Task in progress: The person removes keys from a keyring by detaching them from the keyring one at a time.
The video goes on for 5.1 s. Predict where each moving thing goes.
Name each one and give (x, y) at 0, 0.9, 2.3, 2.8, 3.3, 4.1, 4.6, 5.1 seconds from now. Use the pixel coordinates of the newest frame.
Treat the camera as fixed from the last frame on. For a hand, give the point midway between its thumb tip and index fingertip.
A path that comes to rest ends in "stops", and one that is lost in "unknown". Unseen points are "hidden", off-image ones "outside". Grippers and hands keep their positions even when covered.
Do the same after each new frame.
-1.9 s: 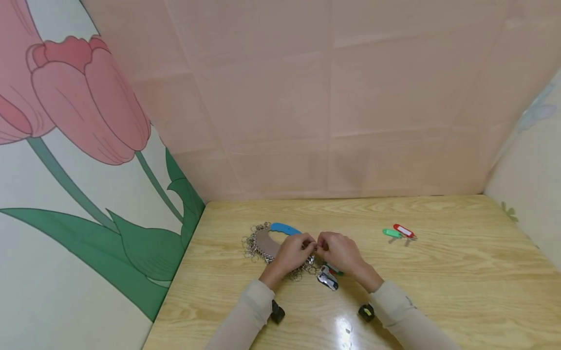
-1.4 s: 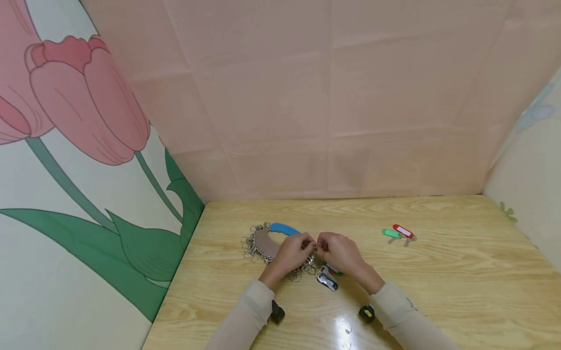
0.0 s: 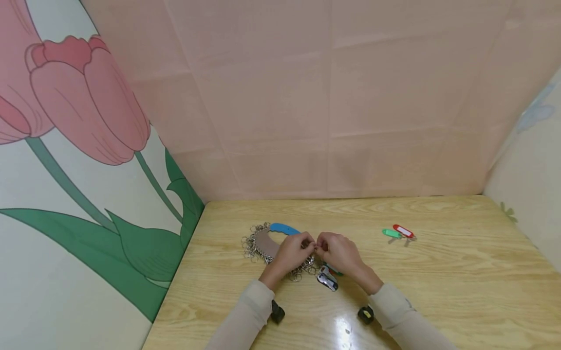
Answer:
right hand: (328, 250) (327, 250) (327, 250) (328, 250) (329, 250) (333, 246) (334, 243) (336, 241)

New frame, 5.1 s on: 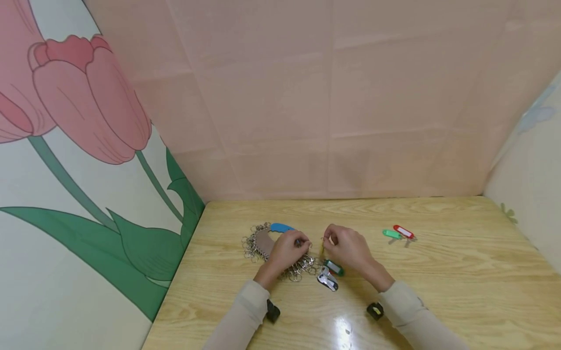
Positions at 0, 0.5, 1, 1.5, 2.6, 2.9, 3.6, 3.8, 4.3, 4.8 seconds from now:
key with yellow tag: (323, 248) (327, 246) (332, 244) (337, 241) (348, 236) (353, 233) (365, 229) (370, 228) (379, 226) (387, 229)
left hand: (320, 244) (320, 244) (319, 244) (317, 244) (315, 244) (313, 244) (309, 246) stops
right hand: (336, 241) (341, 239) (345, 237) (350, 234) (364, 228) (368, 227) (381, 221) (384, 220) (394, 219) (403, 221)

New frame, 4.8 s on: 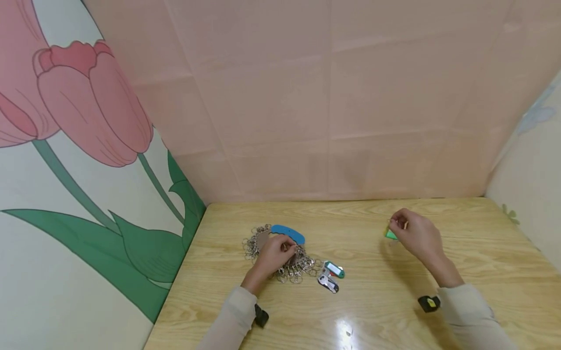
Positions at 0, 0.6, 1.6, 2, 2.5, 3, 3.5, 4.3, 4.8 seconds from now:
key with yellow tag: (387, 230) (391, 236) (393, 242) stops
right hand: (403, 222) (406, 229) (420, 242) (422, 245) (422, 244) (414, 238) (400, 238) (377, 242) (360, 250)

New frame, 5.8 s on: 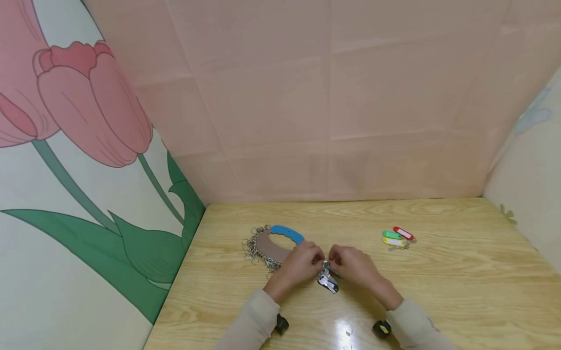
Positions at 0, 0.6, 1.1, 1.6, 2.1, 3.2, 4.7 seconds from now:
right hand: (341, 263) (337, 264) (335, 264) (336, 263) (335, 259) stops

